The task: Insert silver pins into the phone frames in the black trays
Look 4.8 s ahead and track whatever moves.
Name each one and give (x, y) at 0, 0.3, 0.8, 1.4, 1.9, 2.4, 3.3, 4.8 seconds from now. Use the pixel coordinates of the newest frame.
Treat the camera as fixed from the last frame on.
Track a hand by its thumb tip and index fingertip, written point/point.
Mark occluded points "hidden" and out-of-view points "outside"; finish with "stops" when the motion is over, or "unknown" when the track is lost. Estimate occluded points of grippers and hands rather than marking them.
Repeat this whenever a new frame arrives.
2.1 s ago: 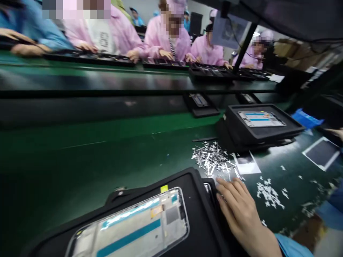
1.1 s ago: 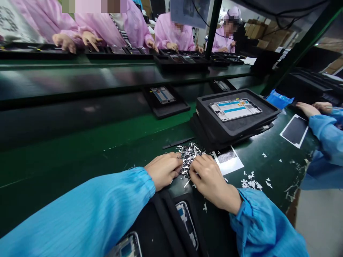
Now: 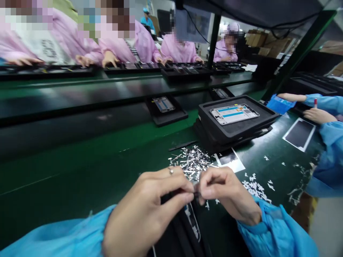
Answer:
small silver pin strip: (196, 191) (200, 253) outside (109, 236) (125, 230) (121, 231) (117, 235) (110, 235)
left hand: (192, 192)/(195, 208) (193, 240)/outside outside (104, 242)/(113, 246) (116, 240)/(119, 250) (116, 233)/(125, 239) (97, 232)/(108, 247) unknown
right hand: (202, 195)/(203, 197) (205, 251)/outside (258, 210)/(259, 213) outside outside outside outside outside

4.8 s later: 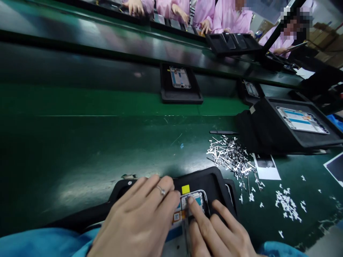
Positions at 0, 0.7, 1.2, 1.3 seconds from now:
right hand: (206, 235)/(192, 230) (198, 228)/(188, 228) (198, 228)/(185, 227) (196, 227)/(185, 226)

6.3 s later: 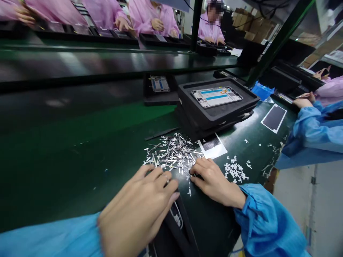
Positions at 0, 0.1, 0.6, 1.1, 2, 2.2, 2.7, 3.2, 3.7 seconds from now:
small silver pin strip: hidden hidden (197, 176) (199, 189) hidden outside outside outside (113, 255)
left hand: (168, 190)/(171, 195) (181, 182)/(181, 189) (195, 176)/(197, 188) (195, 195)/(192, 198) unknown
right hand: (194, 177)/(196, 180) (193, 176)/(196, 180) (202, 180)/(204, 183) (219, 189)/(220, 195) unknown

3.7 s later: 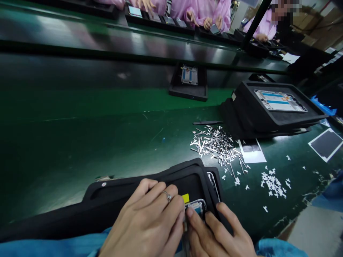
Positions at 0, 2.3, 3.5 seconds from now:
left hand: (180, 211)/(177, 223) (163, 215)/(179, 206) unknown
right hand: (202, 240)/(188, 234) (201, 237)/(189, 236) (195, 228)/(185, 226)

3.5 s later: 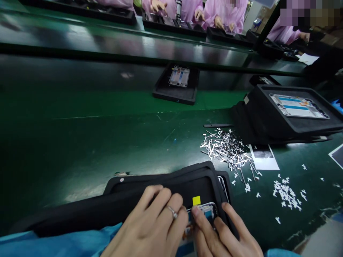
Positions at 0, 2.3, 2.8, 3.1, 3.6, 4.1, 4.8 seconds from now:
small silver pin strip: hidden hidden hidden hidden hidden (224, 160) (226, 219)

